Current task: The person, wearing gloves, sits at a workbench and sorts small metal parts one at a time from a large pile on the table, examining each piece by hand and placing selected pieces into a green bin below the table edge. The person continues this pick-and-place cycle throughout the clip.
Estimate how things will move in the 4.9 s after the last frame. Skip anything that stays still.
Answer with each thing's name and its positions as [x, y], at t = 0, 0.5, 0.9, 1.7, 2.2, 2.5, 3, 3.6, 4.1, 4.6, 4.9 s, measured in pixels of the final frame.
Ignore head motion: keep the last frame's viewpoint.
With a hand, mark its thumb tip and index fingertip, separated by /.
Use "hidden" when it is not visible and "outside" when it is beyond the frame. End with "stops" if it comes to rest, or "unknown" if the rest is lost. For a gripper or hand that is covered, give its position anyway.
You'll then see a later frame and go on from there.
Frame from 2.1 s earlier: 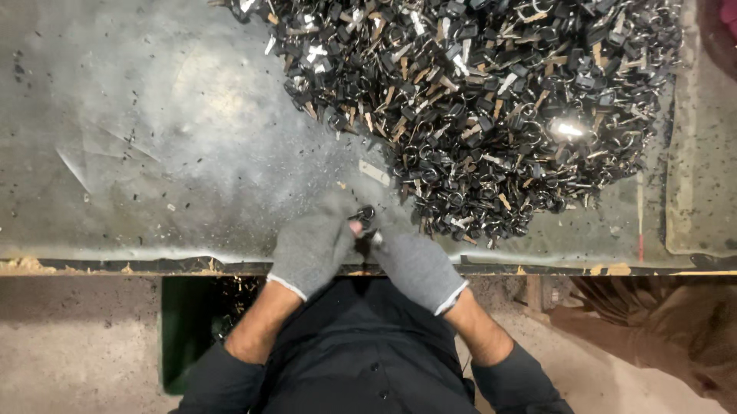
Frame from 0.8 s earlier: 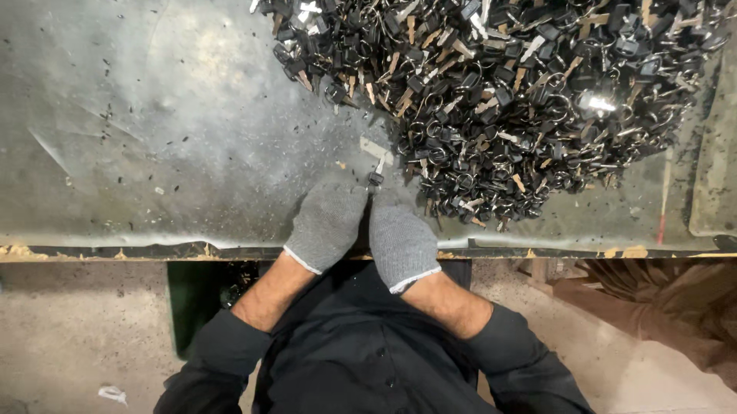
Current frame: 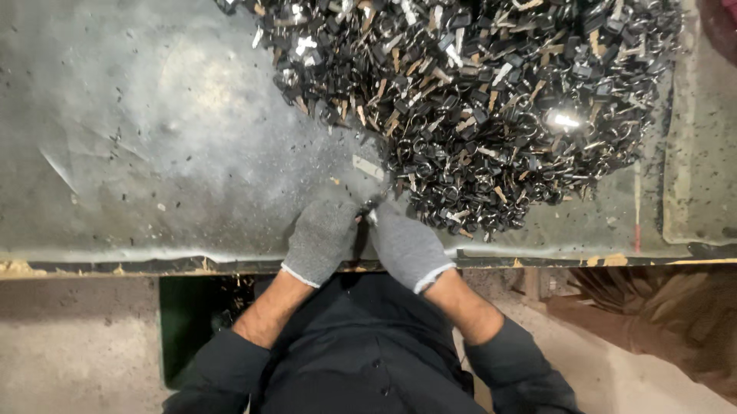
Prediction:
black-headed keys on a ring: [370, 205] [368, 201] [370, 199] [369, 202] [301, 245] hidden hidden hidden hidden hidden hidden
small metal trimming tool: [373, 215] [374, 213] [375, 211] [363, 221] [372, 230] [378, 225] [387, 217] [381, 212] [375, 208] [374, 205] [380, 220]
left hand: [354, 223]/[356, 210] [343, 223]/[357, 207] [348, 224]/[352, 209] [344, 226]/[357, 203] [299, 241]/[312, 220] [395, 170]/[388, 146] [363, 216]/[367, 190] [358, 217]/[355, 213] [354, 217]/[355, 205] [350, 219]/[352, 197] [354, 222]/[348, 214]
right hand: [376, 228]/[387, 216] [379, 234]/[384, 217] [373, 227]/[386, 212] [362, 237]/[374, 227] [375, 241]/[388, 225] [379, 245]/[389, 234] [387, 236]/[402, 229] [384, 229]/[387, 216] [375, 225]/[387, 215] [367, 221]/[380, 208] [389, 238]/[395, 227]

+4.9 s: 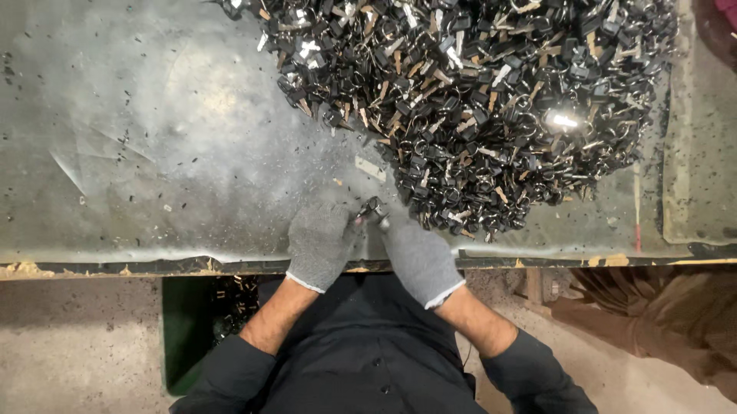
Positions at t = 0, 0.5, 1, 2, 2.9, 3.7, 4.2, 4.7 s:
black-headed keys on a ring: hidden hidden hidden [355, 199] [341, 191] [358, 197] [361, 195] [363, 191]
small metal trimming tool: [382, 221] [373, 218] [380, 226] [381, 220] [376, 230] [385, 203] [367, 208] [380, 211]
left hand: [357, 222]/[351, 215] [358, 226]/[354, 216] [379, 205]/[367, 189] [355, 214]/[351, 175] [336, 203]/[330, 184] [358, 215]/[357, 200] [352, 212]/[352, 207] [350, 214]/[354, 193]
right hand: [392, 239]/[398, 227] [384, 224]/[392, 218] [383, 243]/[392, 215] [378, 232]/[386, 216] [374, 244]/[382, 221] [390, 224]/[395, 215] [378, 225]/[383, 214] [380, 228]/[390, 198]

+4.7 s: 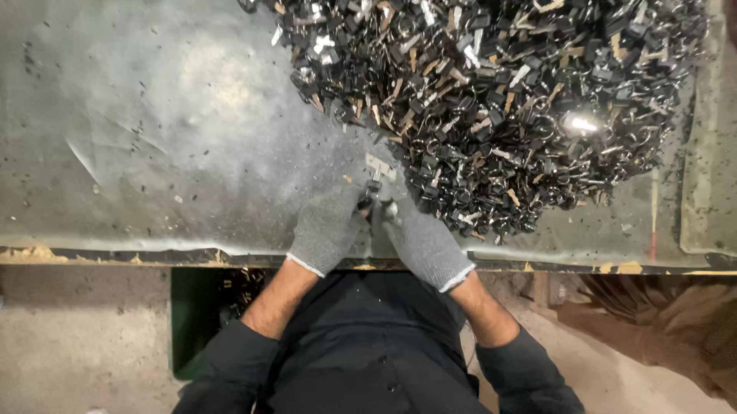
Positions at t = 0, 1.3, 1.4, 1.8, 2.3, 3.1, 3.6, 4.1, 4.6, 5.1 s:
small metal trimming tool: [389, 209] [385, 205] [381, 209] [372, 222] [378, 211] [379, 225] [387, 223] [392, 213] [385, 216] [377, 217]
left hand: [359, 212]/[363, 190] [356, 212]/[362, 195] [361, 217]/[362, 202] [359, 216]/[362, 196] [354, 222]/[362, 204] [402, 149]/[409, 135] [365, 218]/[361, 197] [365, 219]/[363, 209] [364, 218]/[367, 207] [364, 222]/[375, 202]
right hand: [388, 226]/[400, 197] [382, 217]/[392, 203] [383, 225]/[394, 183] [383, 232]/[385, 211] [376, 227]/[381, 202] [382, 235]/[395, 191] [385, 233]/[396, 203] [392, 225]/[400, 211] [391, 222]/[402, 198] [383, 228]/[391, 221]

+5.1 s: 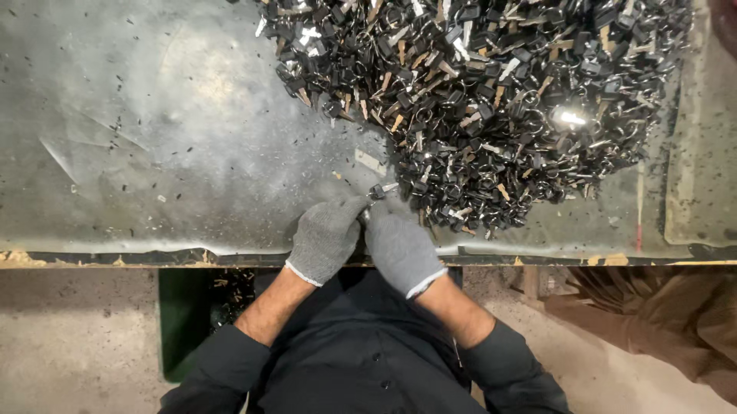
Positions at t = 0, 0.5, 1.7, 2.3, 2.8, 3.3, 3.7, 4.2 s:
black-headed keys on a ring: [377, 192] [371, 213] [374, 198] [370, 191] [371, 200] [367, 191] [367, 194] [365, 185]
left hand: [354, 219]/[365, 199] [356, 222]/[351, 223] [358, 215]/[352, 204] [359, 213]/[355, 203] [359, 212]/[357, 196] [353, 213]/[356, 201] [355, 217]/[359, 203] [349, 218]/[358, 195]
right hand: [374, 225]/[382, 217] [377, 230]/[388, 224] [374, 227]/[384, 211] [393, 224]/[392, 213] [376, 227]/[380, 226] [373, 227]/[385, 217] [375, 221]/[384, 202] [362, 222]/[372, 210]

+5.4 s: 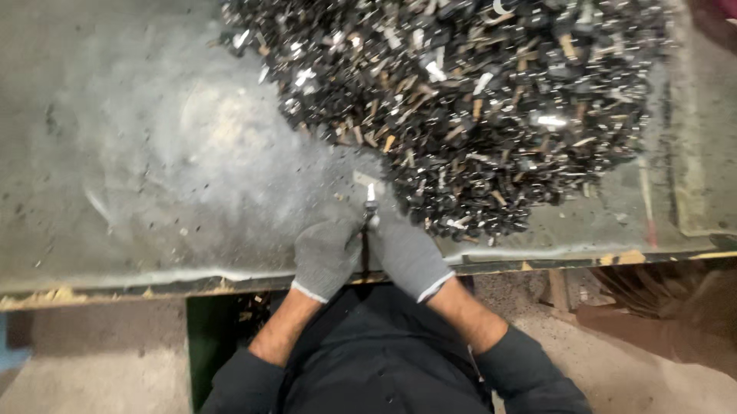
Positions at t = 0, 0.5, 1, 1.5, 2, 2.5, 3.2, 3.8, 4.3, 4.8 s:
black-headed keys on a ring: hidden hidden [324, 144] [333, 170] [340, 210] [364, 221] [364, 206] [370, 209] stops
small metal trimming tool: [373, 221] [379, 225] [380, 228] [378, 229] [378, 226] [365, 264] [377, 226] [378, 225] [377, 223] [369, 225]
left hand: [354, 235]/[355, 227] [292, 241]/[284, 228] [323, 161]/[312, 138] [333, 172]/[334, 167] [342, 209]/[340, 190] [365, 223]/[361, 210] [361, 231]/[360, 220] [361, 230]/[361, 226] [362, 228]/[364, 220] [352, 233]/[360, 208]
right hand: [377, 241]/[380, 231] [379, 246]/[396, 198] [377, 245]/[388, 207] [372, 246]/[384, 206] [372, 248]/[382, 224] [367, 285]/[376, 267] [377, 239]/[385, 232] [390, 242]/[392, 227] [385, 232]/[390, 215] [385, 239]/[386, 230]

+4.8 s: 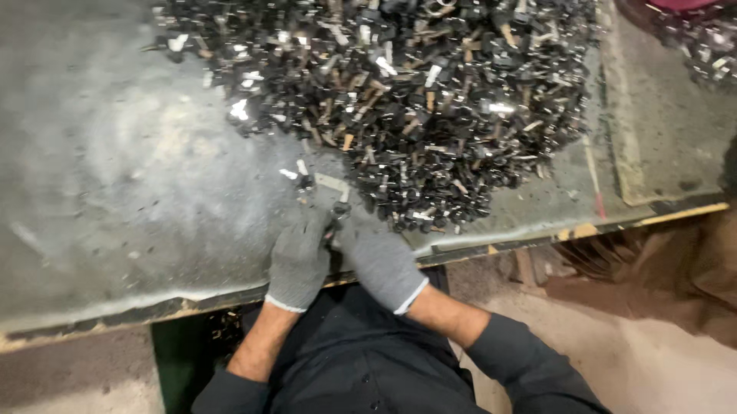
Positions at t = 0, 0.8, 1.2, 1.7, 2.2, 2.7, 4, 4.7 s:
black-headed keys on a ring: [340, 210] [337, 216] [335, 218] [344, 226] [337, 214] [331, 219] [338, 212] [340, 211]
small metal trimming tool: [336, 227] [337, 235] [345, 225] [339, 253] [344, 228] [340, 223] [342, 226] [338, 232]
left hand: [320, 237]/[324, 211] [326, 243]/[323, 247] [329, 246]/[323, 245] [330, 247]/[343, 218] [326, 238]/[330, 224] stops
right hand: [353, 240]/[353, 230] [357, 246]/[359, 239] [350, 242]/[361, 230] [348, 267]/[358, 254] [351, 248]/[360, 229] [352, 239]/[353, 223] [349, 238]/[356, 220] [359, 246]/[357, 230]

